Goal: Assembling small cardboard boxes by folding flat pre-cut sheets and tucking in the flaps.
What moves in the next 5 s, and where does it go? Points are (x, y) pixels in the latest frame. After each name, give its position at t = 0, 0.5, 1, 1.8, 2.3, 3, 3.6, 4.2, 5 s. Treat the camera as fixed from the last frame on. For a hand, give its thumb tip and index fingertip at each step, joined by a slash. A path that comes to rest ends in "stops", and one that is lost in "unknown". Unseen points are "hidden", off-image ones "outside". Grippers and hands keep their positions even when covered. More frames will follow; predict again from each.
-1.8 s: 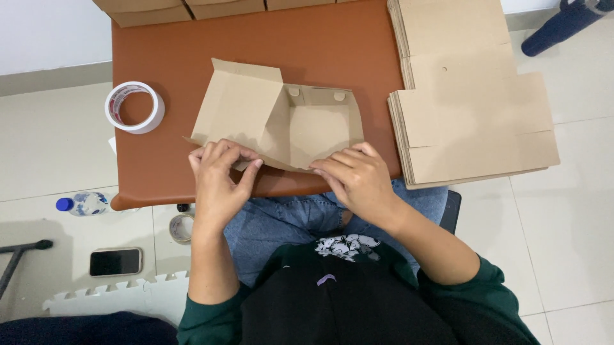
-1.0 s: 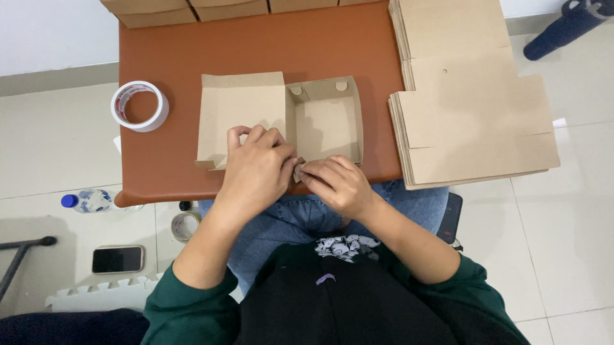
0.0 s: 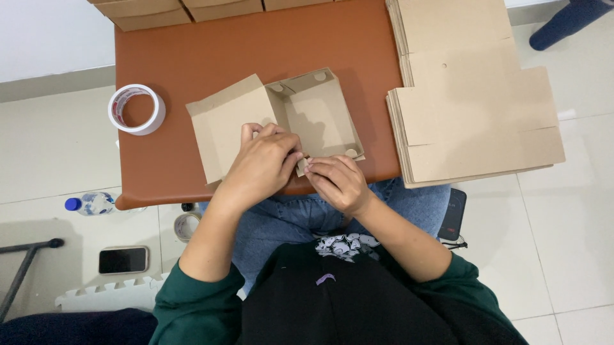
brown cardboard box with hinged lid: (276, 127) (276, 126) (275, 125) (280, 121) (285, 116) (292, 111) (292, 109) (285, 117) (284, 113)
left hand: (297, 158)/(296, 160) (299, 158)/(298, 157) (303, 164)/(303, 163) (302, 164)/(305, 159) (304, 169)/(299, 158) (296, 161)/(298, 148) (300, 158)/(291, 159) (302, 157)/(304, 151) (251, 180)/(253, 176)
right hand: (304, 168)/(308, 179) (305, 169)/(308, 178) (307, 164)/(314, 175) (308, 150)/(306, 157) (306, 156)/(304, 155) (303, 146)/(298, 152) (302, 145)/(300, 151) (325, 147)/(316, 148) (281, 174)/(279, 178)

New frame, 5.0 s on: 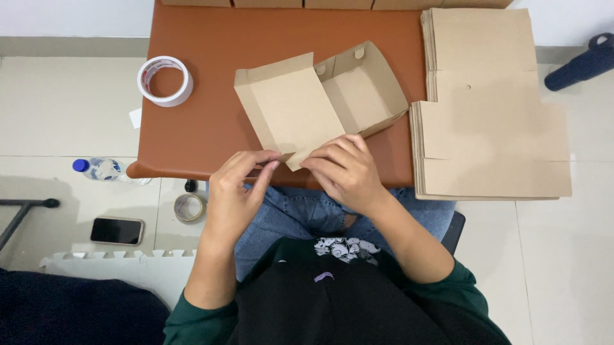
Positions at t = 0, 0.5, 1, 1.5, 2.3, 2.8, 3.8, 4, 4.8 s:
brown cardboard box with hinged lid: (321, 103) (319, 110) (320, 108) (322, 106) (317, 90) (320, 94) (310, 127) (317, 128) (329, 103)
left hand: (279, 164)/(281, 160) (277, 157)/(280, 156) (277, 154)/(275, 155) (286, 153)/(283, 152) (285, 162)/(281, 157) (297, 164)/(288, 162) (225, 147)/(252, 114) (258, 166)/(269, 163) (352, 152)/(353, 151)
right hand: (307, 162)/(304, 166) (291, 171)/(292, 177) (287, 169)/(285, 170) (293, 165)/(289, 166) (292, 151)/(280, 146) (299, 146)/(288, 144) (335, 178)/(334, 185) (375, 159)/(369, 170) (380, 150)/(384, 152)

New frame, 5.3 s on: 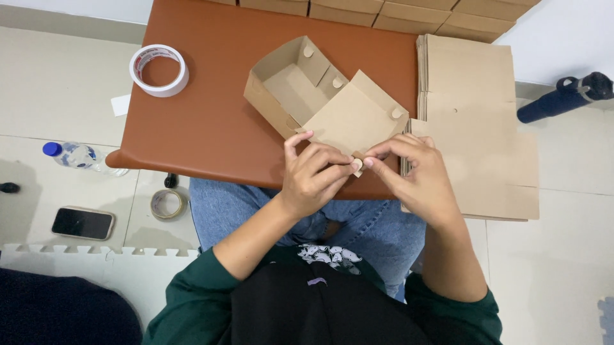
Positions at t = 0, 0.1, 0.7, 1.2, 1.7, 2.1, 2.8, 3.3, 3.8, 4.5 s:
brown cardboard box with hinged lid: (328, 103) (326, 107) (317, 106) (316, 106) (318, 106) (319, 105) (313, 101) (315, 101) (320, 83) (314, 84)
left hand: (354, 164)/(352, 171) (355, 167)/(352, 173) (351, 168)/(347, 173) (351, 171)/(348, 177) (346, 170)/(352, 162) (347, 171)/(353, 161) (351, 163)/(347, 161) (266, 128)/(266, 132) (310, 178)/(324, 165) (269, 69)/(267, 74)
right hand: (367, 159)/(366, 158) (367, 160)/(365, 158) (357, 166)/(358, 164) (354, 161)/(351, 164) (357, 164)/(358, 167) (361, 170)/(365, 168) (358, 172)/(357, 165) (401, 109)/(393, 113) (379, 55)/(381, 33) (374, 48)/(381, 21)

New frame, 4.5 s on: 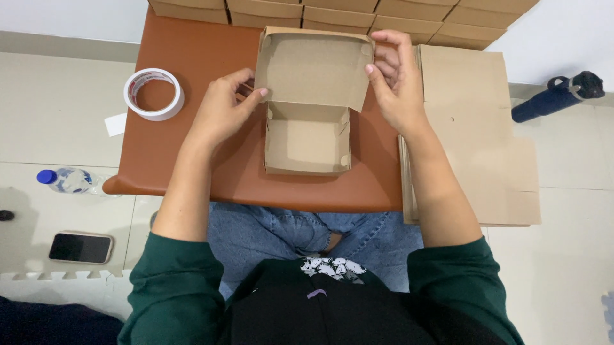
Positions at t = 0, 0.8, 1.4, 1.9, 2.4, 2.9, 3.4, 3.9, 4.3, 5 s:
brown cardboard box with hinged lid: (311, 103) (312, 139) (313, 143) (311, 140) (316, 140) (443, 45) outside outside outside hidden
left hand: (265, 90)/(263, 94) (258, 139)/(268, 115) (276, 181)/(280, 152) (275, 176)/(276, 158) (284, 173)/(279, 158) (387, 81)/(387, 54) outside outside outside (337, 170)/(341, 140)
right hand: (370, 65)/(375, 40) (367, 150)/(356, 138) (357, 178)/(347, 150) (350, 173)/(343, 151) (347, 170)/(351, 147) (461, 98)/(484, 64) outside outside outside (344, 174)/(350, 145)

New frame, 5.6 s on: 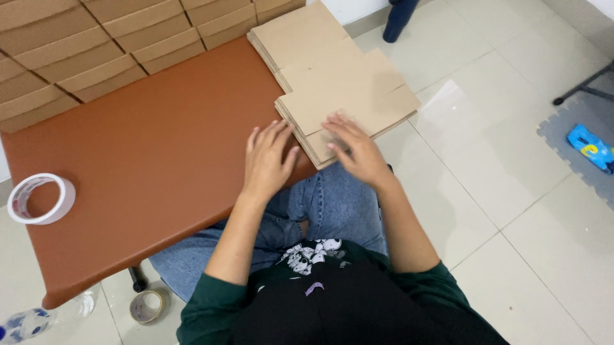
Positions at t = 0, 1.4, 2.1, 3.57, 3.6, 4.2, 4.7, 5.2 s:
flat pre-cut cardboard sheet: (328, 79) (323, 57) (187, 153) (189, 140) (188, 140) (189, 143) (202, 169) (194, 149)
left hand: (298, 151)/(294, 127) (293, 94)/(301, 89) (172, 242)/(179, 222) (151, 213)/(142, 184) (152, 213)/(142, 184) (194, 230)/(170, 201) (168, 255)/(179, 226) (157, 196)/(148, 206)
right hand: (328, 147)/(321, 125) (371, 122)/(386, 122) (408, 126)/(433, 121) (172, 236)/(150, 198) (174, 236)/(151, 199) (258, 200)/(236, 160) (287, 186)/(252, 179) (242, 144)/(247, 106)

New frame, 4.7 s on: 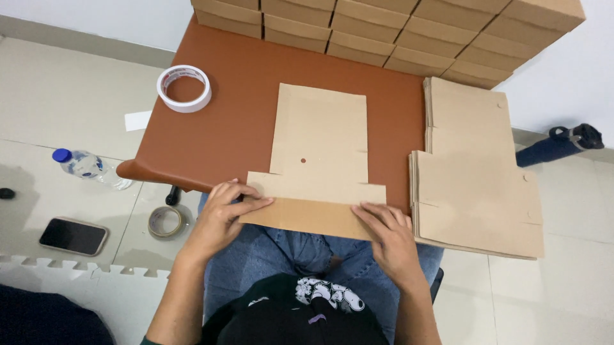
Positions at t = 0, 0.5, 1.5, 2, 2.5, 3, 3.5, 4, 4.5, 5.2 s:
flat pre-cut cardboard sheet: (319, 165) (320, 141) (321, 143) (329, 147) (340, 153) (341, 153) (316, 143) (304, 136) (302, 131) (333, 135)
left hand: (238, 213)/(271, 199) (267, 158)/(253, 160) (219, 141)/(210, 111) (212, 138)/(206, 115) (218, 140)/(209, 116) (281, 158)/(282, 126) (279, 176)/(278, 166) (273, 180)/(261, 160) (266, 167)/(241, 142) (277, 155)/(270, 125)
right hand: (376, 235)/(355, 207) (366, 170)/(399, 145) (234, 171)/(253, 126) (242, 164)/(261, 126) (249, 178)/(265, 137) (263, 219)/(264, 189) (355, 177)/(349, 163) (289, 197)/(296, 162) (306, 170)/(319, 149) (363, 184)/(361, 159)

